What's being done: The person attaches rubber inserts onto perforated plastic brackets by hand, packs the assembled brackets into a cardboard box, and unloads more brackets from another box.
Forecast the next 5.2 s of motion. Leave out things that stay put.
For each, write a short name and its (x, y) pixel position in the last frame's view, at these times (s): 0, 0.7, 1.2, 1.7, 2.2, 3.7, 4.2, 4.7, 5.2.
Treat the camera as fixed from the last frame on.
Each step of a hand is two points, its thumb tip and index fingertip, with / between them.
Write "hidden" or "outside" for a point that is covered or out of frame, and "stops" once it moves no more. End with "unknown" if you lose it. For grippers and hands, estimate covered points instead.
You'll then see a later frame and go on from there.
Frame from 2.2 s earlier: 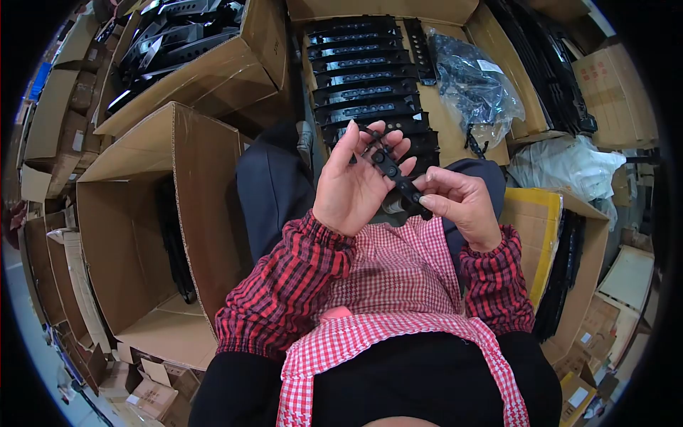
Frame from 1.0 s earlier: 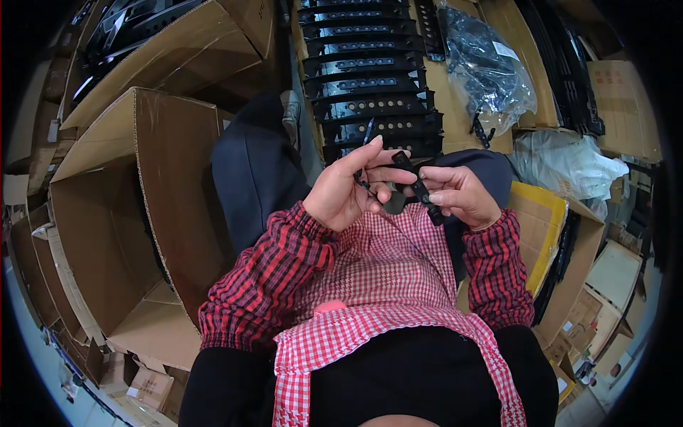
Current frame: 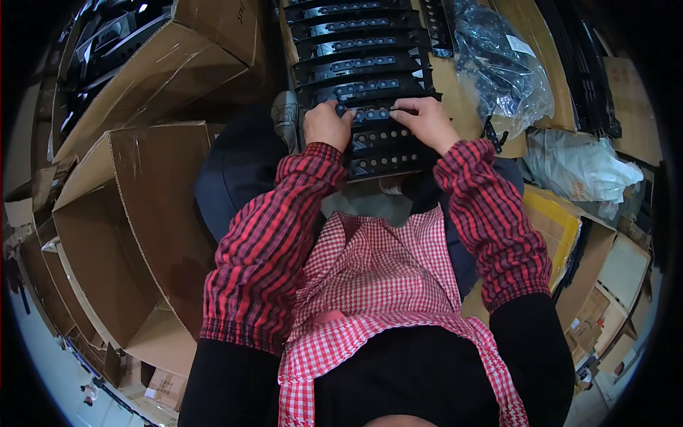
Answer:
black rubber button strip: (340, 109) (314, 101) (336, 109) (383, 159) (418, 203) (403, 199) (388, 180) (383, 133) (384, 134)
left hand: (351, 112)/(343, 111) (333, 95)/(330, 103) (354, 103)/(355, 114) (383, 157)/(403, 181) (390, 215)/(413, 253) (379, 185)/(408, 217) (372, 189)/(373, 182) (366, 135)/(356, 135) (384, 148)/(379, 138)
right hand: (393, 116)/(392, 113) (401, 121)/(389, 109) (392, 131)/(373, 109) (415, 166)/(408, 137) (403, 246)/(412, 220) (405, 243)/(399, 221) (422, 191)/(405, 189) (411, 133)/(413, 124) (429, 149)/(420, 134)

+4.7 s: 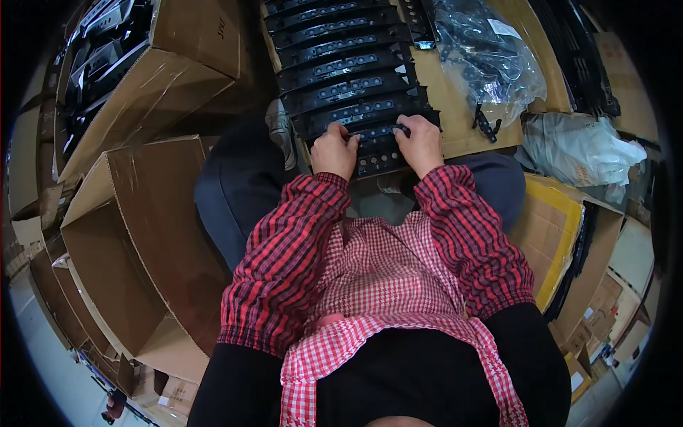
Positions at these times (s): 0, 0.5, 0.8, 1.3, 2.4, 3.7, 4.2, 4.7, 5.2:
black rubber button strip: (491, 128) (491, 128) (491, 128) (505, 119) (424, 176) (378, 160) stops
left hand: (352, 136)/(342, 136) (371, 147)/(365, 138) (373, 147)/(369, 134) (386, 154)/(387, 145) (391, 184)/(398, 177) (363, 191)/(364, 168) (333, 170)/(329, 153) (351, 167)/(323, 133) (345, 134)/(331, 109)
right hand: (398, 130)/(399, 121) (417, 144)/(406, 130) (507, 125)/(509, 122) (512, 119)/(512, 116) (462, 173)/(452, 154) (407, 183)/(397, 165) (378, 210)/(375, 209) (371, 184)/(364, 184) (364, 176)/(355, 180)

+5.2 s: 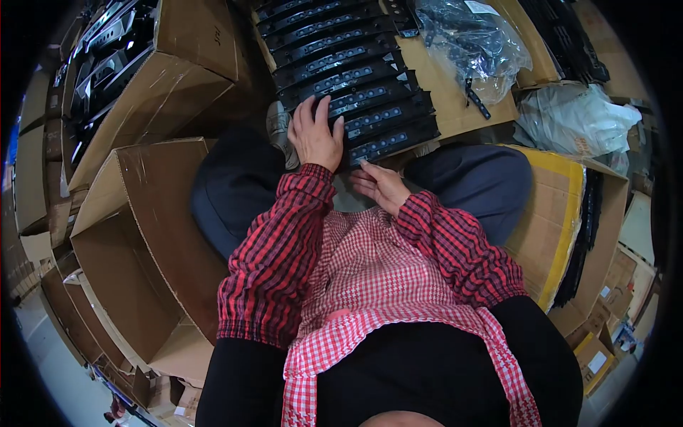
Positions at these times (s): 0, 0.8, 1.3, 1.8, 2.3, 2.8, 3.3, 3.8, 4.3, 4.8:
bunch of black plastic brackets: (372, 120) (384, 140) (390, 143) (417, 144) (595, 240) (551, 204) (549, 198) (559, 209) stops
left hand: (341, 120)/(325, 98) (357, 141)/(339, 129) (383, 153)/(369, 140) (428, 180)/(425, 166) (602, 272)/(594, 250) (564, 225)/(545, 216) (537, 208)/(530, 207) (587, 254)/(588, 231) (563, 242)/(567, 230) (526, 193)/(528, 179)
right hand: (364, 161)/(356, 166) (388, 166)/(382, 161) (398, 168)/(394, 163) (437, 189)/(432, 178) (603, 276)/(599, 266) (574, 222)/(571, 214) (579, 220)/(585, 214) (566, 247)/(569, 249) (558, 247)/(556, 243) (573, 269)/(576, 260)

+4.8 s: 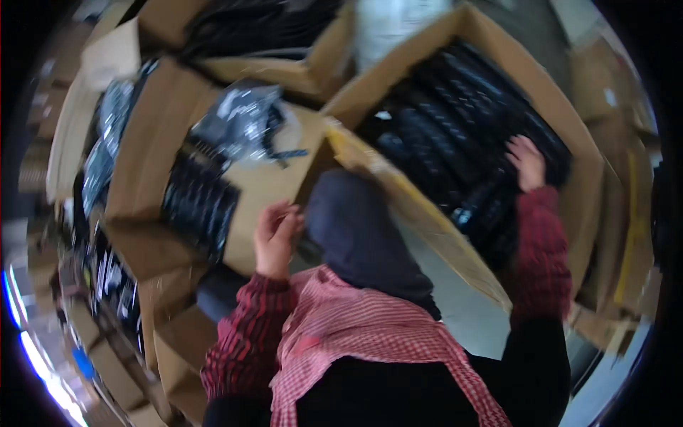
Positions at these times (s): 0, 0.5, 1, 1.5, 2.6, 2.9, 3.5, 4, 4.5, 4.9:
bunch of black plastic brackets: (216, 217) (211, 209) (241, 216) (261, 225) (251, 201) (440, 133) (530, 160) (522, 157) (525, 154) (516, 144)
left hand: (290, 216)/(288, 203) (208, 230)/(192, 220) (222, 234)/(205, 227) (237, 247)/(234, 249) (237, 228)/(241, 221) (415, 171)/(410, 153) (539, 181)/(524, 177) (541, 180)/(535, 188) (548, 187)/(540, 191) (545, 189)/(540, 187)
right hand: (519, 148)/(514, 135) (258, 224)/(260, 216) (249, 242)/(252, 239) (276, 242)/(279, 238) (264, 222)/(263, 207) (479, 199)/(472, 162) (562, 170)/(548, 159) (561, 166)/(552, 153) (560, 161)/(556, 151) (533, 161)/(533, 140)

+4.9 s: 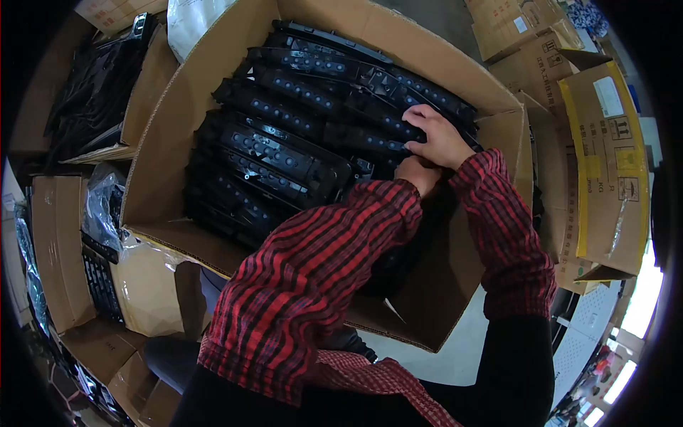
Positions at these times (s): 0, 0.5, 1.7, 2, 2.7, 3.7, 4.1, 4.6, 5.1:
bunch of black plastic brackets: (101, 286) (101, 286) (101, 286) (101, 286) (101, 286) (123, 292) (128, 299) (124, 299) (129, 301)
left hand: (440, 173)/(435, 168) (407, 154)/(411, 160) (423, 161)/(415, 164) (339, 138)/(349, 140) (139, 318)/(133, 315) (118, 310)/(117, 310) (131, 320)/(133, 318) (121, 315)/(127, 314) (127, 316)/(129, 311)
right hand: (411, 144)/(405, 115) (414, 143)/(409, 103) (427, 113)/(423, 100) (429, 115)/(422, 101) (115, 311)/(113, 300) (146, 306)/(147, 296) (141, 302)/(141, 300) (133, 303)/(137, 294) (138, 309)/(136, 300)

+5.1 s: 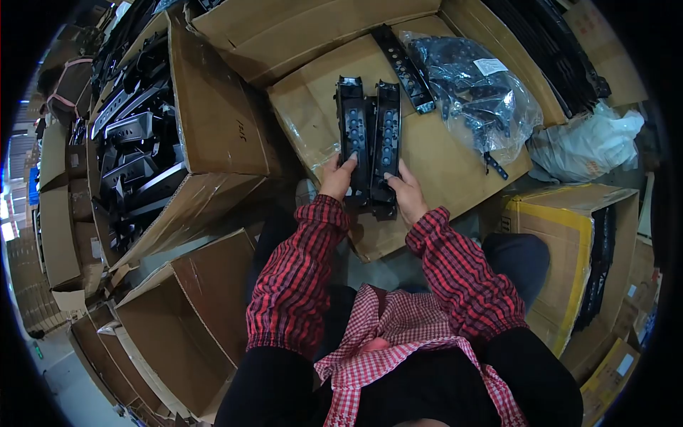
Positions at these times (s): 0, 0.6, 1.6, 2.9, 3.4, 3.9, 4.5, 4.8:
bunch of black plastic brackets: (368, 146) (430, 168) (599, 285) (597, 285) (596, 303) (615, 264) (586, 336) (602, 315)
black plastic bracket: hidden hidden (612, 294) (604, 289) (623, 317) stops
black plastic bracket: hidden hidden hidden hidden hidden hidden (597, 322) (584, 320)
left hand: (354, 154)/(356, 153) (421, 193)/(417, 180) (596, 302)/(596, 296) (595, 303)/(593, 293) (595, 318)/(594, 311) (611, 286)/(611, 278) (589, 345)/(588, 335) (602, 324)/(600, 318)
right hand: (386, 172)/(386, 160) (460, 211)/(452, 187) (605, 317)/(607, 305) (594, 316)/(594, 313) (609, 309)/(603, 296) (588, 294)/(597, 287) (604, 323)/(601, 316) (588, 324)/(588, 317)

